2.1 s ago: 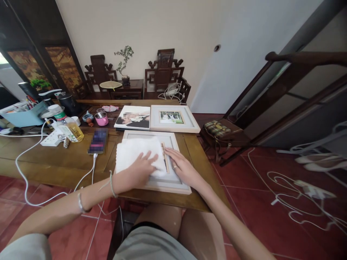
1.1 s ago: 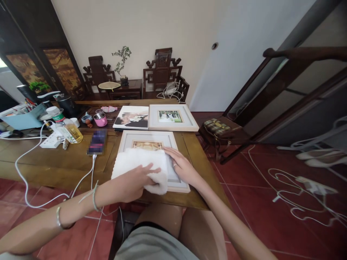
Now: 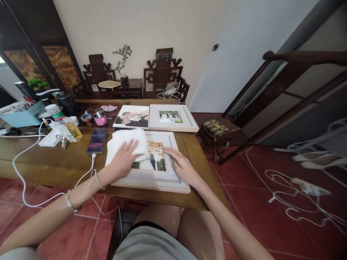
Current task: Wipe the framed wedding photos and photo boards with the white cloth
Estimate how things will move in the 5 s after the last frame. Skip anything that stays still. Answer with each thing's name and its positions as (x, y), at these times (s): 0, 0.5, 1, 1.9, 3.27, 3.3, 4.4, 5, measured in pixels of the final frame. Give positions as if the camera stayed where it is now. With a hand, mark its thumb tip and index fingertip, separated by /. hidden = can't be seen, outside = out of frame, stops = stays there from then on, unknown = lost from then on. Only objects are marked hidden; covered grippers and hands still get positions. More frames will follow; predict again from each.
white cloth: (127, 146) (130, 174) (127, 134) (124, 138) (138, 163) (140, 165) (136, 136) (132, 134)
left hand: (131, 160)/(141, 155) (135, 195)/(145, 192) (137, 145)/(141, 142) (135, 150)/(137, 146) (148, 180)/(155, 176) (151, 184)/(158, 180) (149, 147)/(154, 146) (142, 146)/(139, 146)

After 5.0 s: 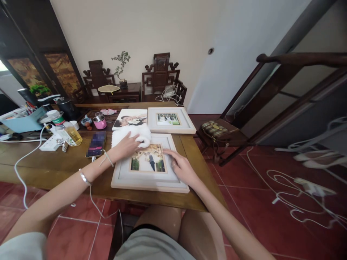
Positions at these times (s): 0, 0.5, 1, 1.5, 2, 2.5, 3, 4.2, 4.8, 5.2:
white cloth: (131, 137) (131, 159) (132, 139) (138, 174) (138, 146) (141, 149) (145, 168) (149, 165) (138, 144) (139, 155)
left hand: (141, 148)/(139, 148) (138, 175)/(143, 172) (144, 153)/(147, 146) (145, 192)/(155, 187) (148, 160)/(153, 157) (149, 164)/(157, 160) (155, 184)/(159, 180) (163, 184)/(161, 181) (153, 155)/(152, 151) (152, 170)/(152, 169)
right hand: (175, 164)/(162, 152) (175, 163)/(162, 152) (175, 164)/(162, 152) (175, 164)/(163, 152) (175, 164)/(162, 152) (174, 164)/(162, 152) (173, 161)/(163, 150) (168, 154)/(161, 146) (164, 154)/(159, 148) (174, 162)/(160, 148)

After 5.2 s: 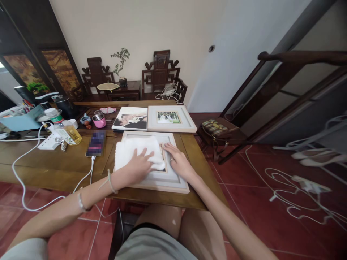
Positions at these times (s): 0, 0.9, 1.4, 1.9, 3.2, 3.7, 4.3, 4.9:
white cloth: (139, 155) (126, 149) (133, 167) (127, 138) (128, 165) (126, 141) (127, 145) (151, 170)
left hand: (152, 170)/(152, 168) (139, 161)/(140, 159) (145, 188)/(153, 182) (137, 150)/(140, 145) (135, 181)/(144, 176) (134, 150)/(136, 149) (133, 156)/(138, 152) (163, 191)/(166, 186)
right hand: (174, 161)/(160, 147) (176, 158)/(161, 149) (171, 154)/(161, 148) (176, 159)/(161, 150) stops

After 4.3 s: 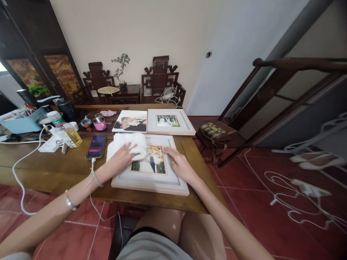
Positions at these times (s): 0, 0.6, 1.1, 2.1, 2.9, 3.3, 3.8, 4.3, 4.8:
white cloth: (127, 147) (151, 172) (117, 166) (123, 139) (124, 144) (127, 140) (126, 179) (130, 142) (138, 151)
left hand: (133, 159)/(138, 155) (163, 194)/(165, 188) (124, 181)/(126, 182) (125, 145)/(133, 147) (128, 155)/(136, 150) (131, 148)/(135, 148) (128, 199)/(140, 186) (134, 156)/(143, 152) (144, 168)/(154, 162)
right hand: (175, 162)/(161, 152) (175, 162)/(162, 151) (175, 162)/(161, 152) (174, 162)/(161, 151) (175, 163)/(161, 152) (175, 163)/(161, 152) (175, 162)/(162, 152) (174, 162)/(162, 151) (166, 155)/(161, 151)

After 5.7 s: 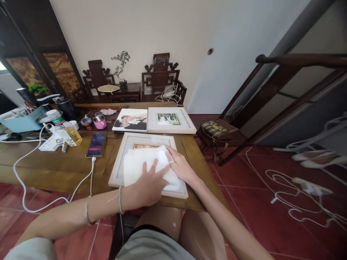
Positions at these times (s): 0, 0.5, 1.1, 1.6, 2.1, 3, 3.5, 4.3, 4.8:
white cloth: (149, 167) (150, 140) (133, 145) (129, 145) (134, 169) (144, 168) (146, 149) (157, 137) (122, 136)
left hand: (159, 188)/(165, 185) (157, 154)/(164, 150) (139, 158)/(145, 157) (135, 160)/(140, 157) (136, 188)/(145, 183) (151, 188)/(157, 182) (154, 166)/(160, 163) (161, 147)/(168, 145) (127, 146)/(134, 146)
right hand: (166, 152)/(162, 145) (164, 157)/(167, 141) (173, 160)/(166, 142) (176, 158)/(166, 141) stops

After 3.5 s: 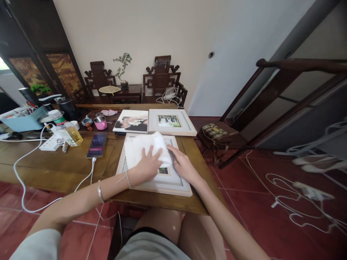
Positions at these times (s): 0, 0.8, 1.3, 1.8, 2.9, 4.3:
white cloth: (146, 150) (157, 138) (123, 137) (119, 165) (130, 141) (145, 153)
left hand: (154, 168)/(160, 165) (161, 149)/(168, 147) (127, 148)/(134, 147) (122, 181)/(130, 178) (136, 154)/(142, 151) (151, 172)/(161, 166)
right hand: (176, 162)/(165, 146) (177, 163)/(164, 152) (177, 162)/(163, 150) (177, 162)/(164, 150) (177, 162)/(164, 149) (172, 152)/(165, 146)

